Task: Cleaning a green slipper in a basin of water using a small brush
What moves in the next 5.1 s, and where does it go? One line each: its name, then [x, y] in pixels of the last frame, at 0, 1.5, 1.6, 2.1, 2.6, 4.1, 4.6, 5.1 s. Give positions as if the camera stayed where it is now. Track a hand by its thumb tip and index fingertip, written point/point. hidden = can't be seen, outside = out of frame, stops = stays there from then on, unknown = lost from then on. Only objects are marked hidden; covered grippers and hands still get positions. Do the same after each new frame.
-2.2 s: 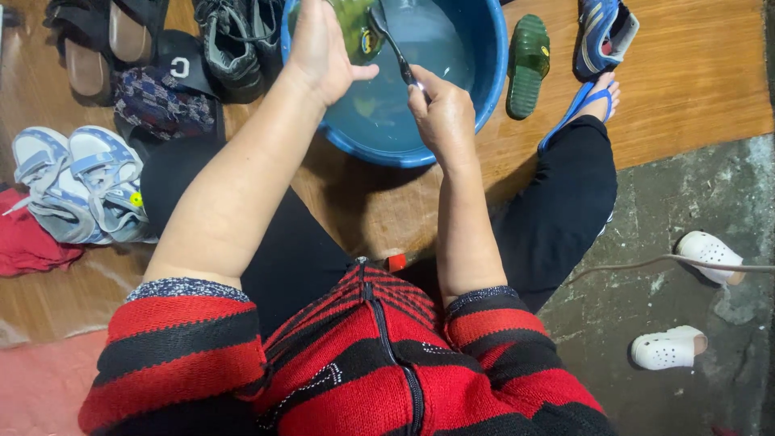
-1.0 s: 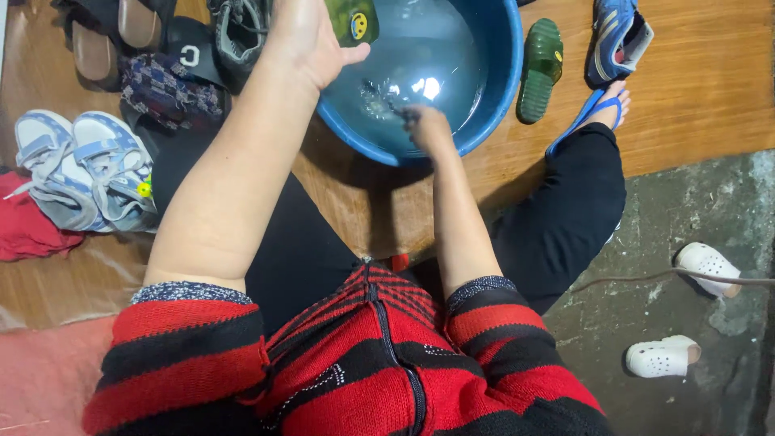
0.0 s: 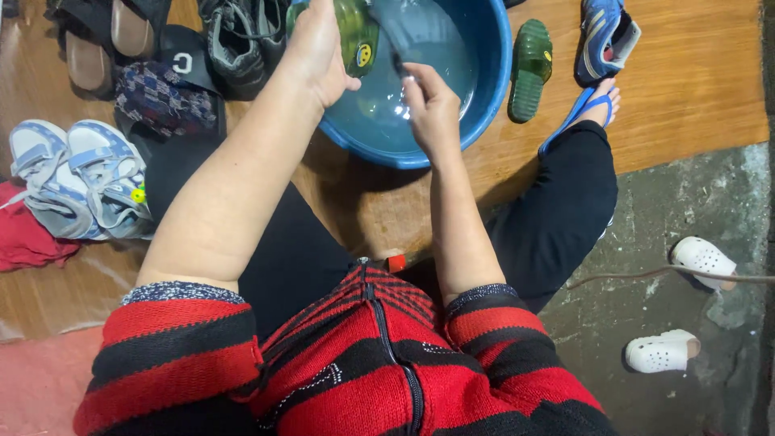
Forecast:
green slipper with smiley face: [351, 36] [366, 38] [366, 42] [358, 20] [365, 22] [369, 24] [367, 22] [352, 5]
small black brush: [397, 55] [414, 58] [404, 57] [435, 55] [414, 49] [422, 55] [411, 47] [409, 45]
left hand: outside [377, 62]/[365, 68] [376, 63]/[360, 69] [370, 33]/[341, 43] [378, 50]/[365, 57] [381, 50]/[363, 61] [378, 45]/[360, 57] [382, 38]/[374, 42]
right hand: [408, 82]/[402, 69] [442, 91]/[429, 81] [432, 92]/[419, 83] [455, 86]/[444, 77] [433, 82]/[425, 73] [435, 82]/[426, 73] [422, 80]/[416, 70] [426, 82]/[418, 70]

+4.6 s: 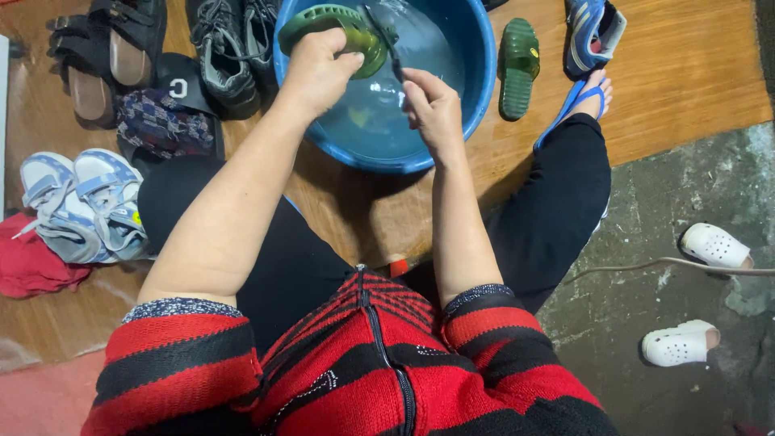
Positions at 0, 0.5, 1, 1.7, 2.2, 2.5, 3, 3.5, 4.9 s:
green slipper with smiley face: [346, 33] [332, 18] [349, 15] [363, 30] [370, 30] [371, 35] [346, 19] [342, 27] [349, 18]
small black brush: [392, 53] [389, 51] [421, 45] [431, 34] [417, 54] [396, 54] [401, 55] [386, 52] [371, 76]
left hand: [359, 54]/[343, 67] [364, 47]/[357, 51] [385, 38]/[375, 42] [416, 31]/[408, 39] outside outside outside outside outside
right hand: [406, 84]/[399, 75] [409, 85]/[400, 75] [433, 74]/[428, 62] [449, 68]/[440, 57] [428, 72]/[424, 58] [416, 91]/[410, 78] [409, 88]/[407, 70] [398, 90]/[395, 76] [372, 107]/[368, 100]

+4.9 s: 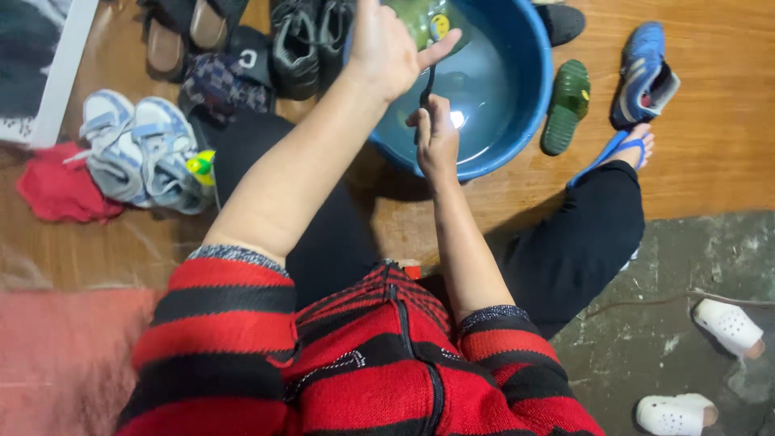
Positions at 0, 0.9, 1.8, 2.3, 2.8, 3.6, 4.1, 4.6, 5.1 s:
green slipper with smiley face: [426, 22] [493, 25] [464, 22] [453, 38] [467, 52] [415, 62] [413, 67] [416, 32] [402, 16]
small black brush: [429, 82] hidden hidden [482, 70] [506, 66] [486, 84] [482, 66] [445, 69] [430, 50]
left hand: outside outside [388, 10]/[459, 7] [409, 36]/[447, 26] [421, 42]/[448, 52] [378, 18]/[409, 47] [396, 17]/[422, 46] outside/[420, 23] outside
right hand: [423, 111]/[420, 104] [443, 113]/[440, 113] [446, 113]/[442, 112] [467, 102]/[463, 100] [501, 95]/[508, 87] [481, 117]/[489, 110] [477, 101]/[478, 98] [445, 87]/[445, 79] [426, 84]/[426, 77]

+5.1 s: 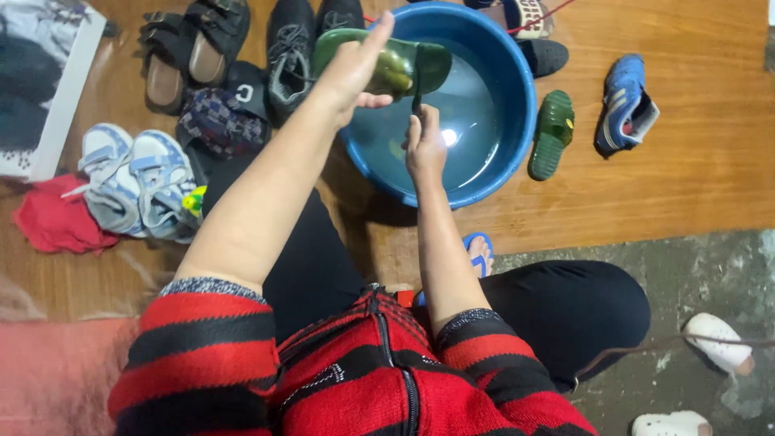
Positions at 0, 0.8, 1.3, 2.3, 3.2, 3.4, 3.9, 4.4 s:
green slipper with smiley face: [387, 67] [399, 82] [374, 75] [381, 71] [388, 76] [391, 82] [386, 79] [384, 74]
small black brush: [418, 87] [441, 125] [448, 90] [432, 94] [418, 106] [445, 96] [415, 119] [434, 124]
left hand: [388, 15]/[401, 45] [385, 28]/[401, 51] [377, 35]/[378, 55] [356, 24]/[374, 41] [370, 31]/[379, 41] [372, 34]/[379, 40] [371, 33]/[381, 40] [365, 31]/[374, 29]
right hand: [415, 119]/[415, 112] [442, 138]/[445, 134] [448, 116]/[445, 115] [431, 116]/[431, 117] [419, 124]/[420, 129] [441, 119]/[441, 125] [416, 133]/[418, 136] [430, 130]/[432, 137]

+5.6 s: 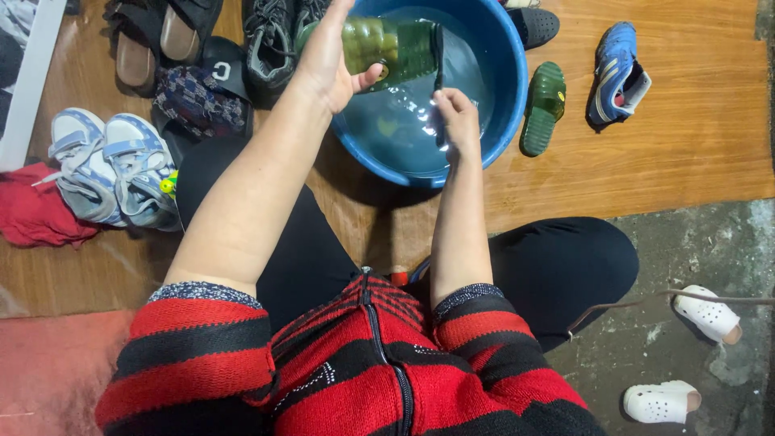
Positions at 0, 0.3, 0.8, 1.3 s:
small black brush: [438, 70] [430, 75] [432, 69] [418, 87]
right hand: [435, 92]/[434, 100] [427, 95]/[425, 99] [428, 89]/[426, 99] [414, 101]/[415, 107]

